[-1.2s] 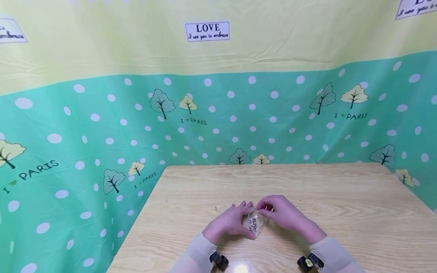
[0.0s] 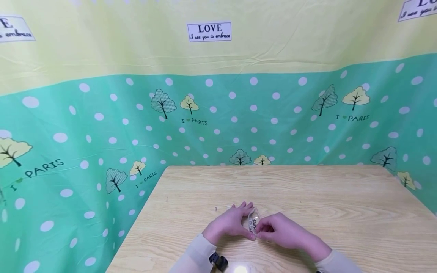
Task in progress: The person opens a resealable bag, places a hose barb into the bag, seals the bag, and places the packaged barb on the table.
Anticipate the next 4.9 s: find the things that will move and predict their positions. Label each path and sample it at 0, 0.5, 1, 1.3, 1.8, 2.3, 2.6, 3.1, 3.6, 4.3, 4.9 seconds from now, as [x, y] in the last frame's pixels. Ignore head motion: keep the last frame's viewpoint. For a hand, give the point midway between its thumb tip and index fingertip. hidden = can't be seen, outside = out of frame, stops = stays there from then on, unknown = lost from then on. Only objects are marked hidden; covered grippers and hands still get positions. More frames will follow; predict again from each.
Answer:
clear resealable bag with small metal barbs: [253, 224] [252, 224] [252, 223] [253, 223] [253, 224] [252, 231] [256, 232] [254, 218] [258, 206] [261, 198] [262, 198]
left hand: [253, 225] [253, 225] [253, 225] [253, 223] [248, 218] [249, 210] [249, 212] [247, 200] [247, 187] [245, 183] [249, 186]
right hand: [255, 238] [254, 239] [253, 240] [257, 238] [264, 231] [267, 223] [268, 217] [268, 208] [274, 193] [276, 185] [274, 186]

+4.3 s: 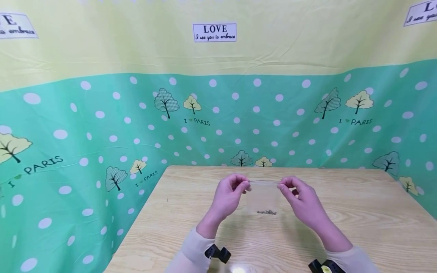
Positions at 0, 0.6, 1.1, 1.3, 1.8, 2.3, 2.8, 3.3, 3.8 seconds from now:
clear resealable bag with small metal barbs: [264, 199] [264, 200] [265, 202] [264, 203] [265, 205] [264, 211] [264, 215] [263, 222] hidden
left hand: [248, 185] [252, 187] [256, 188] [256, 190] [259, 193] [261, 197] [264, 203] [255, 211] unknown
right hand: [278, 187] [276, 188] [275, 190] [273, 191] [271, 194] [268, 200] [267, 204] [271, 214] unknown

